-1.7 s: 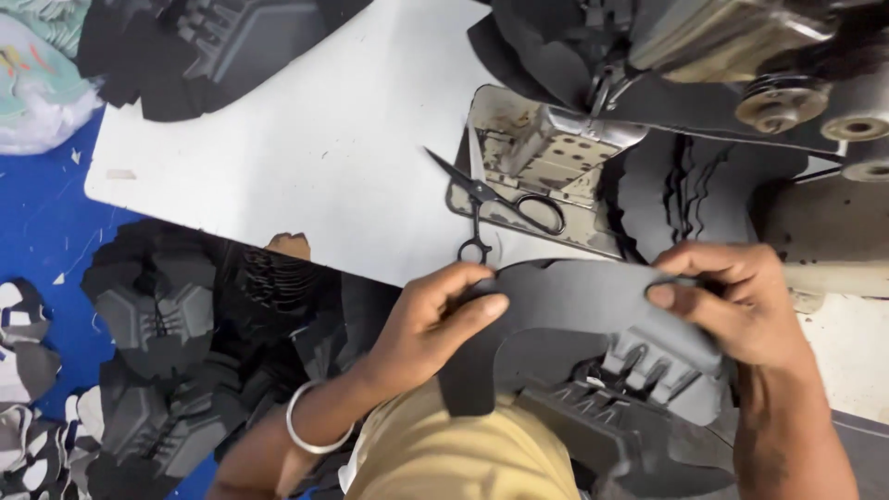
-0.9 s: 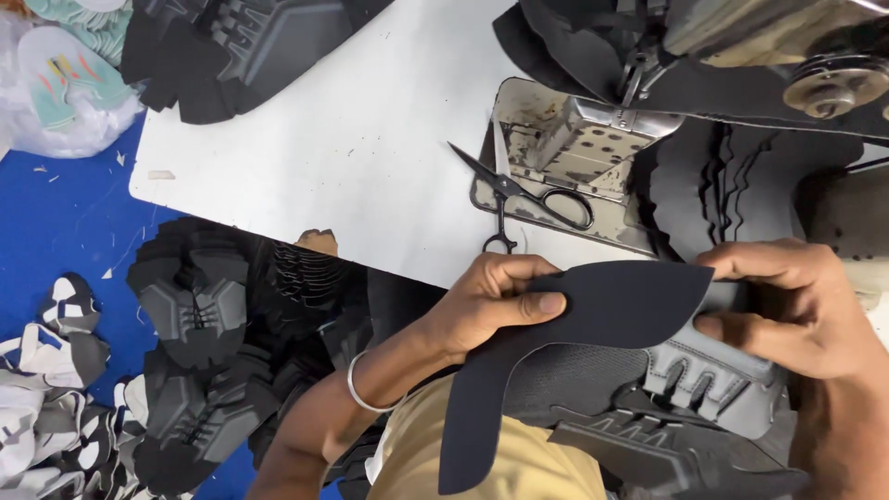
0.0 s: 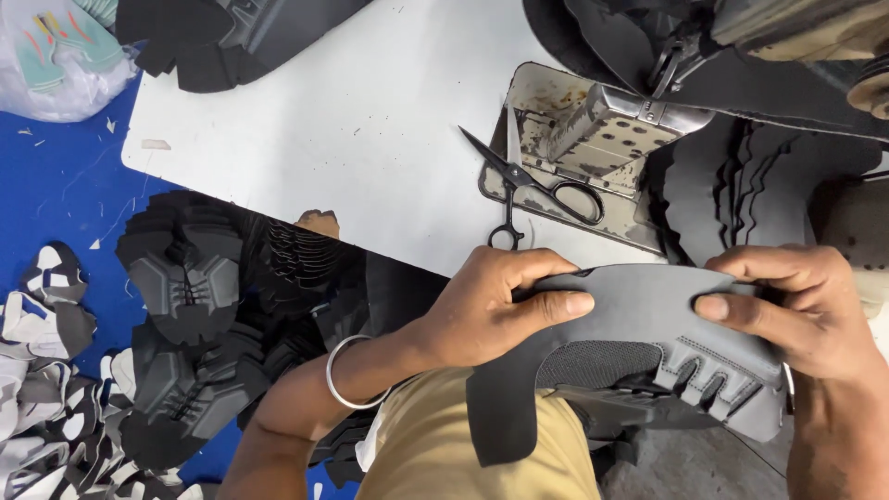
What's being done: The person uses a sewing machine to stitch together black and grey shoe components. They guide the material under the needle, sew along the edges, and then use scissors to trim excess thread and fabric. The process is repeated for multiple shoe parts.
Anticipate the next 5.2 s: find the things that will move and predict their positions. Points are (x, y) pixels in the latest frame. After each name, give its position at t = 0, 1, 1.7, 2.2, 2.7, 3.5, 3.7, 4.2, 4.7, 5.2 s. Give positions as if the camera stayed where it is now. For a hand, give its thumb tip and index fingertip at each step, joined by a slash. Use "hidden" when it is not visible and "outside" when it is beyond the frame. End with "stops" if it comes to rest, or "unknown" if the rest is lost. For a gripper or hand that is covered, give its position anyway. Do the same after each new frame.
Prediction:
black and grey shoe upper: (688, 368) (684, 389) (634, 256) (635, 197) (635, 187) (654, 152) (672, 151) (698, 136) (691, 129) (681, 132)
curved black collar lining: (583, 317) (603, 352) (502, 226) (489, 157) (489, 149) (499, 152) (505, 155) (538, 180) (607, 189) (615, 193)
left hand: (584, 306)/(581, 293) (574, 367)/(607, 311) (564, 205)/(600, 182) (573, 128)/(607, 105) (576, 113)/(608, 95) (579, 96)/(604, 67) (583, 93)/(610, 65) (591, 97)/(612, 58) (608, 111)/(610, 72) (606, 105)/(610, 78)
right hand: (707, 308)/(703, 295) (681, 361)/(679, 331) (691, 212)/(712, 174) (710, 117)/(737, 101) (707, 103)/(725, 88) (727, 186)/(799, 140) (512, 254)/(606, 175) (620, 258)/(625, 149) (679, 235)/(651, 155) (683, 213)/(690, 136)

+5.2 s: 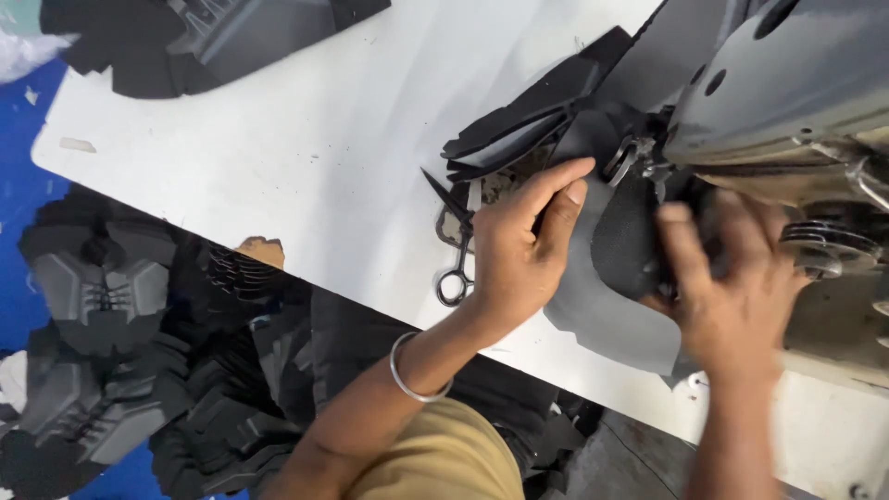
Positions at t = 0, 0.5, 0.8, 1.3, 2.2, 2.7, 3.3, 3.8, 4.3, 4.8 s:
black-handled scissors: (463, 225) (441, 248) (462, 263) (473, 220) (463, 197) stops
black and grey shoe upper: (646, 222) (636, 147) (636, 147) (636, 147) (647, 228) (641, 237) (663, 217) (683, 215) (693, 219) (699, 226)
curved black collar lining: (581, 278) (543, 251) (543, 251) (543, 251) (573, 275) (569, 279) (585, 266) (599, 255) (609, 251) (617, 259)
black and grey lined shoe upper: (535, 114) (523, 111) (499, 82) (490, 91) hidden hidden hidden hidden hidden hidden
left hand: (582, 188)/(589, 163) (485, 174)/(483, 143) (471, 154)/(468, 152) (471, 160)/(459, 166) (564, 207)/(581, 194) (575, 212)/(589, 190) (588, 198)/(602, 172) (595, 197)/(592, 159) (598, 217)/(604, 173) (570, 236)/(600, 214)
right hand: (637, 286)/(653, 223) (444, 289)/(477, 241) (489, 306)/(514, 261) (458, 246)/(493, 213) (620, 275)/(716, 221) (674, 322)/(621, 242) (696, 311)/(638, 230) (705, 289)/(653, 208) (700, 285)/(650, 211) (688, 292)/(662, 210)

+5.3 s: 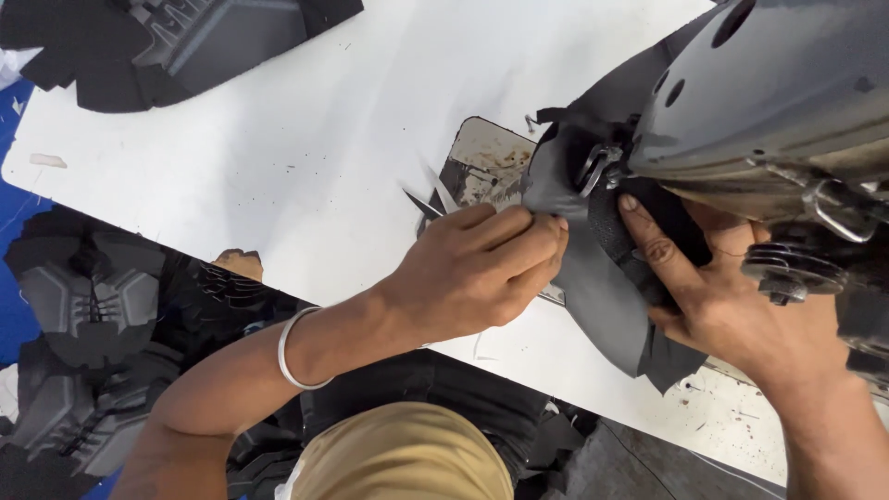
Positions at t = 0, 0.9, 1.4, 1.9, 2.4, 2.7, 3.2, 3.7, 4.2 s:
black and grey shoe upper: (667, 222) (660, 227) (658, 229) (663, 231) (669, 226) (677, 226) (681, 243) (674, 260) (657, 275)
curved black collar lining: (583, 264) (580, 267) (576, 262) (578, 263) (573, 257) (572, 257) (564, 259) (556, 254) (550, 239)
left hand: (549, 245)/(552, 230) (539, 240)/(548, 232) (528, 238)/(540, 228) (541, 244)/(543, 239) (531, 252)/(540, 241) (534, 240)/(538, 234) (532, 229)/(544, 217) (526, 231)/(538, 221) (521, 228)/(536, 215)
right hand: (670, 304)/(635, 210) (652, 319)/(628, 204) (624, 335)/(626, 207) (607, 329)/(632, 206) (584, 316)/(627, 207) (568, 316)/(627, 207) (536, 312)/(624, 210) (512, 298)/(624, 215) (480, 283)/(619, 213)

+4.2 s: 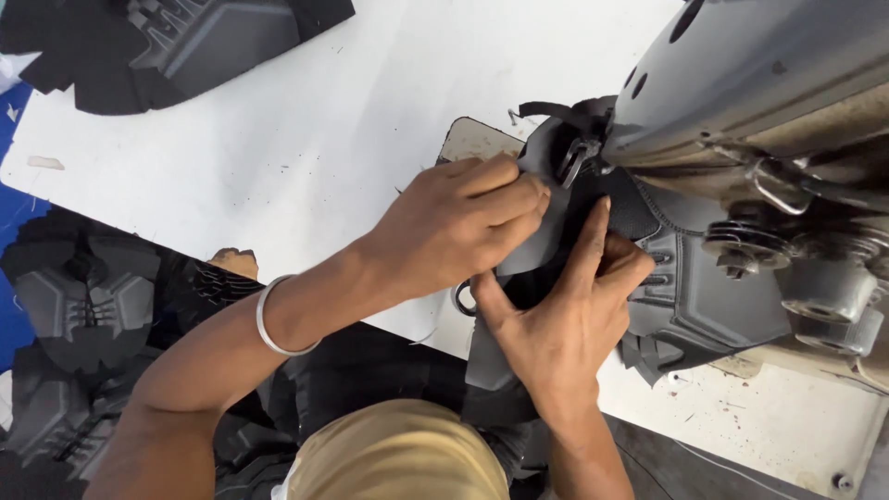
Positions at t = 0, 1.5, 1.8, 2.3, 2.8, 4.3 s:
black and grey shoe upper: (646, 257) (603, 266) (601, 266) (601, 259) (616, 229) (638, 34)
curved black collar lining: (545, 229) (533, 182) (525, 186) (534, 168) (553, 120) (516, 70)
left hand: (517, 216)/(531, 203) (502, 212)/(496, 166) (503, 215)/(491, 167) (513, 207)/(523, 180) (534, 176)/(540, 146) (490, 66)/outside
right hand: (478, 273)/(610, 202) (562, 286)/(592, 251) (556, 288)/(590, 250) (560, 281)/(595, 244) (591, 242)/(617, 204) (718, 211)/(766, 194)

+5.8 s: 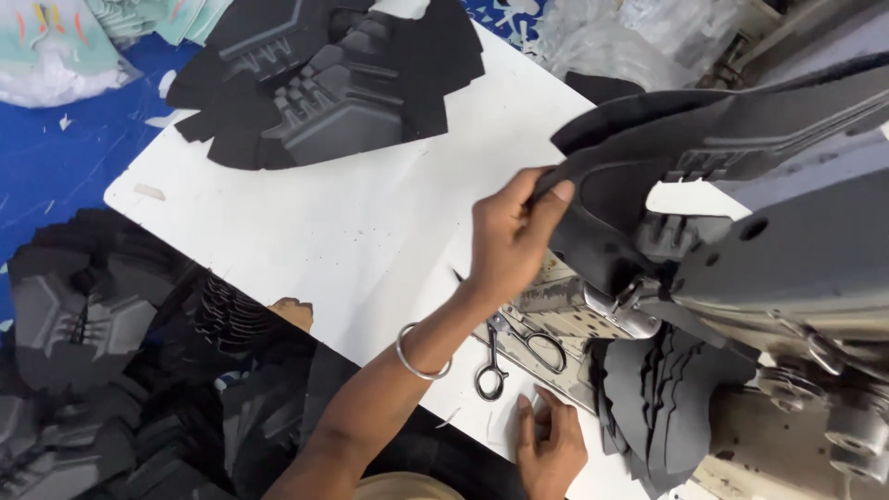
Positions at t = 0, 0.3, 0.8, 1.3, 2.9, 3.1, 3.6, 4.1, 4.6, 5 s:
black and grey shoe upper: (681, 174) (688, 173) (689, 174) (669, 281) stops
curved black collar lining: (583, 194) (582, 198) (581, 192) (619, 252) stops
black and grey shoe upper: (320, 104) (320, 104) (320, 104) (320, 104) (320, 104) (334, 111) (408, 242) (516, 433) (487, 388) (401, 306)
curved black collar lining: hidden hidden hidden hidden hidden hidden (594, 400) outside (587, 457) (452, 376)
left hand: (568, 189)/(569, 179) (568, 187)/(576, 162) (565, 197)/(572, 171) (597, 371)/(597, 354) (369, 223)/(336, 191) (233, 116)/(169, 109) unknown
right hand: (524, 400)/(541, 391) (520, 398)/(538, 389) (523, 397)/(540, 385) (627, 418)/(642, 410) unknown

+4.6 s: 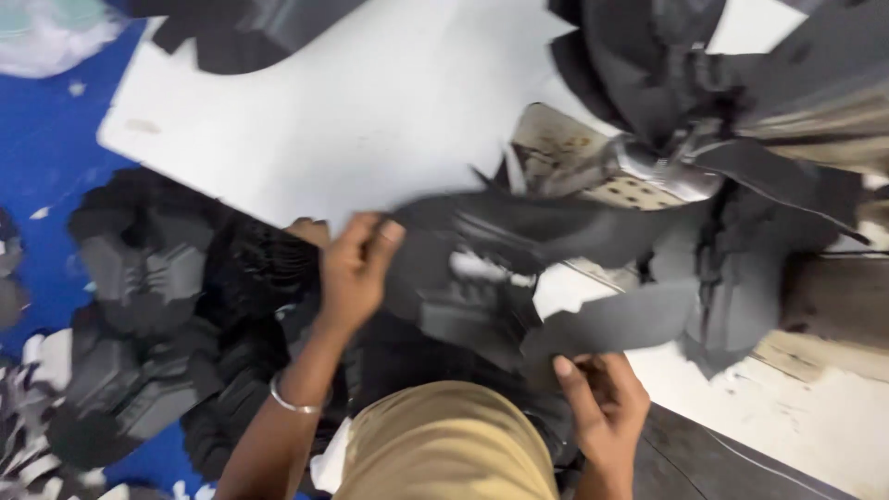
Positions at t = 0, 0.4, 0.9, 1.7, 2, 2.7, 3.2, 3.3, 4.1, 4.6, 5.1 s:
black-handled scissors: (506, 178) (506, 178) (546, 254) (587, 322) (575, 333) (576, 330) (573, 327) (572, 325) (567, 240) stops
black and grey shoe upper: (486, 271) (353, 196) (353, 196) (353, 196) (353, 196) (353, 196) (353, 196) (353, 196) (353, 196) (289, 214) (577, 305)
curved black collar lining: (611, 322) (449, 267) (365, 195) (505, 311) (515, 318) (511, 324) (510, 321) (509, 320) (626, 285) (768, 304) hidden
left hand: (393, 229)/(389, 228) (406, 254)/(385, 229) (366, 194)/(361, 202) (520, 277)/(526, 258) (530, 286)/(532, 268) (532, 291)/(534, 271) (529, 287)/(528, 273) (529, 285)/(527, 270) (388, 206)/(354, 185) (247, 236)/(224, 211) (533, 248)/(533, 224)
right hand: (564, 366)/(578, 367) (444, 323)/(451, 314) (553, 298)/(580, 253) (582, 396)/(560, 330) (612, 433)/(542, 330) (598, 408)/(554, 322) (587, 413)/(550, 324) (580, 409)/(551, 325) (580, 335)/(596, 340) (715, 331)/(720, 306) unknown

